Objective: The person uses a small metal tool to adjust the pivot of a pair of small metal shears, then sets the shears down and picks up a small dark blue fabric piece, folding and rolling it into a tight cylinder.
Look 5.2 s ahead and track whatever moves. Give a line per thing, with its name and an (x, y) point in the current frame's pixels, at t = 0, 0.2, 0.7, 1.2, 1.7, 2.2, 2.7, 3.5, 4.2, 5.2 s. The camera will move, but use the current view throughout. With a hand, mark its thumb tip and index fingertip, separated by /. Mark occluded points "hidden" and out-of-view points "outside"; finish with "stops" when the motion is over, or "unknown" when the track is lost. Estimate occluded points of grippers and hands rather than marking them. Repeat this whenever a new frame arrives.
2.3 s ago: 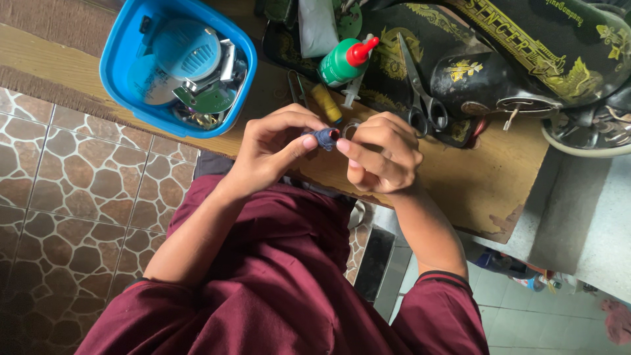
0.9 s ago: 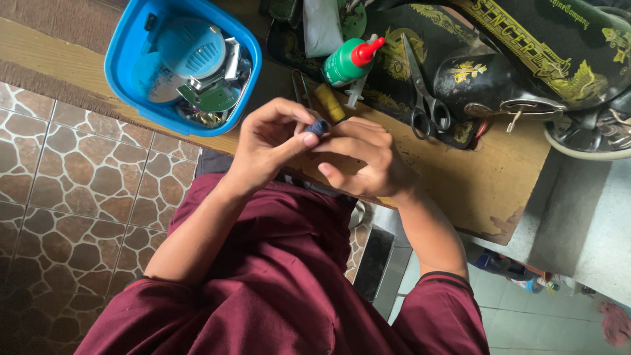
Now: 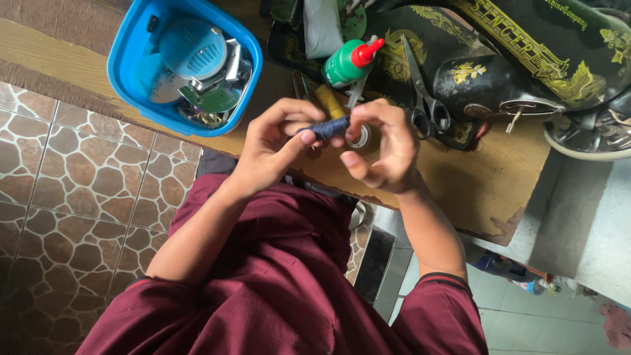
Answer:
dark blue thread spool: (325, 129) (329, 138) (334, 137) (323, 135) (328, 133) (320, 140) (343, 139) (348, 131) (339, 135) (345, 132)
left hand: (311, 136)/(318, 113) (316, 142)/(321, 127) (319, 145)/(322, 117) (312, 142)/(317, 117) (317, 146)/(321, 109) (316, 143)/(317, 124) (329, 147)/(328, 135) (325, 140)/(324, 124) (324, 143)/(326, 139) (328, 147)/(327, 136)
right hand: (345, 152)/(361, 110) (332, 152)/(345, 116) (336, 148)/(352, 136) (333, 159)/(354, 125) (337, 142)/(350, 128) (332, 151)/(340, 131) (339, 147)/(346, 129) (349, 130)/(349, 118) (339, 139)/(344, 125) (340, 137)/(354, 123)

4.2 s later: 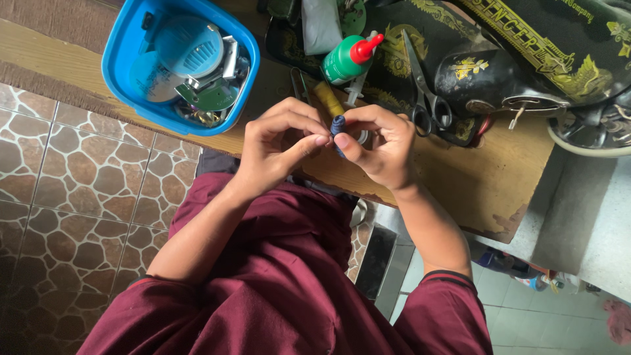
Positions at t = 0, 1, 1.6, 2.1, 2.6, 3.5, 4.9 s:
left hand: (322, 140)/(324, 137) (326, 144)/(326, 133) (325, 143)/(329, 129) (327, 145)/(330, 131) (327, 141)/(328, 126) (339, 159)/(334, 112) (285, 137)/(286, 139)
right hand: (338, 136)/(343, 121) (338, 134)/(353, 120) (342, 130)/(355, 116) (343, 136)/(355, 121) (349, 136)/(353, 118) (352, 122)/(345, 111) (352, 141)/(342, 126)

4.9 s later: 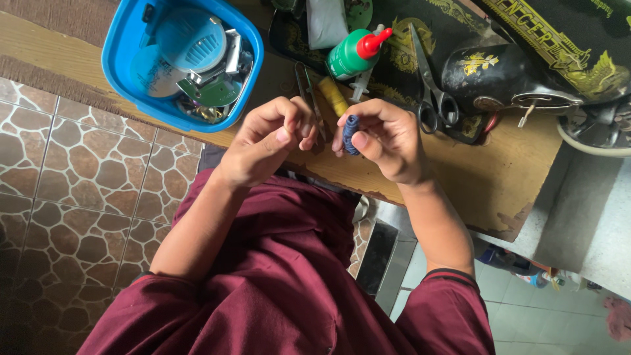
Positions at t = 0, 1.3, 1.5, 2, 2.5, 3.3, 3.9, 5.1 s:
dark blue thread spool: (351, 134) (342, 134) (342, 134) (344, 141) (354, 118) (337, 131) (338, 131) (341, 135)
left hand: (287, 134)/(288, 136) (336, 169)/(337, 117) (336, 170)/(338, 119) (336, 171)/(336, 122) (322, 144)/(317, 110) (313, 131)/(295, 100) (318, 135)/(297, 106) (321, 137)/(297, 119)
right hand: (356, 138)/(345, 123) (348, 140)/(341, 109) (347, 141)/(341, 110) (347, 154)/(336, 132) (344, 137)/(330, 106) (329, 140)/(328, 128) (329, 141)/(333, 130) (333, 148)/(344, 149)

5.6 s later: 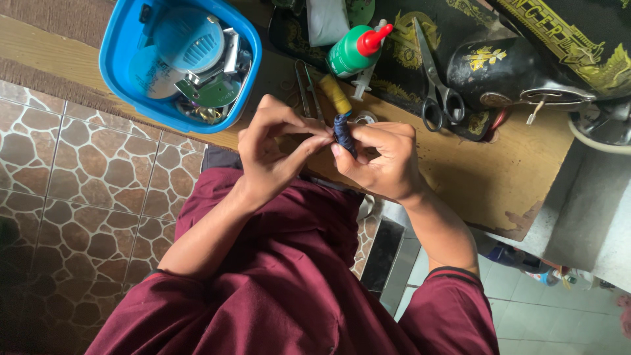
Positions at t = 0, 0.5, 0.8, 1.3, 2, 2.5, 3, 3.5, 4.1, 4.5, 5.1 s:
dark blue thread spool: (343, 133) (342, 133) (342, 134) (344, 134) (344, 138) (344, 141) (351, 138) (347, 150) (336, 138) (336, 134) (338, 130)
left hand: (324, 136)/(301, 118) (323, 137)/(300, 119) (324, 138)/(300, 118) (323, 139)/(298, 119) (323, 140)/(297, 119) (321, 141)/(293, 121) (274, 154)/(278, 139) (267, 152)/(278, 145) (314, 140)/(295, 109) (317, 139)/(295, 109) (321, 136)/(295, 112)
right hand: (336, 147)/(342, 141) (334, 146)/(341, 144) (333, 147)/(336, 134) (335, 145)/(342, 143) (332, 145)/(337, 133) (332, 145)/(339, 135) (338, 143)/(340, 133) (335, 155)/(338, 141) (327, 150)/(326, 133) (327, 149)/(330, 132) (332, 149)/(327, 143)

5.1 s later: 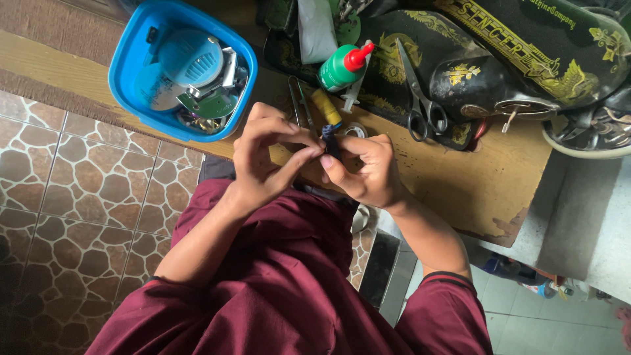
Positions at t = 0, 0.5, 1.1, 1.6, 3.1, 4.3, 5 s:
dark blue thread spool: (330, 141) (334, 143) (333, 142) (317, 148) (321, 134) (310, 135) (310, 126)
left hand: (315, 146)/(291, 124) (316, 146)/(292, 124) (315, 149)/(286, 125) (319, 158)/(320, 133) (319, 145)/(322, 122) (317, 141)/(308, 136) (317, 138)/(305, 121)
right hand: (325, 159)/(321, 153) (326, 158)/(326, 144) (325, 157)/(323, 144) (317, 163)/(316, 139) (329, 144)/(319, 131) (335, 141)/(336, 132) (336, 139)/(335, 120)

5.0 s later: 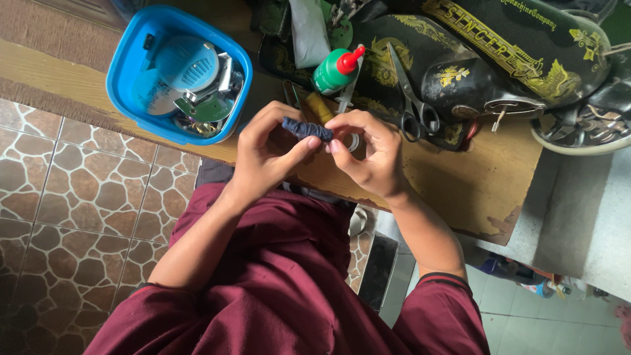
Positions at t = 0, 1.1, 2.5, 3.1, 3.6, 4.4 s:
dark blue thread spool: (308, 130) (304, 129) (318, 127) (319, 131) stops
left hand: (315, 141)/(302, 126) (320, 144)/(302, 128) (317, 145)/(311, 120) (311, 140)/(313, 120) (314, 142)/(313, 121) (315, 142)/(319, 113)
right hand: (333, 142)/(332, 124) (326, 148)/(321, 124) (305, 158)/(326, 126) (307, 156)/(333, 126) (311, 155)/(336, 123) (311, 157)/(335, 103)

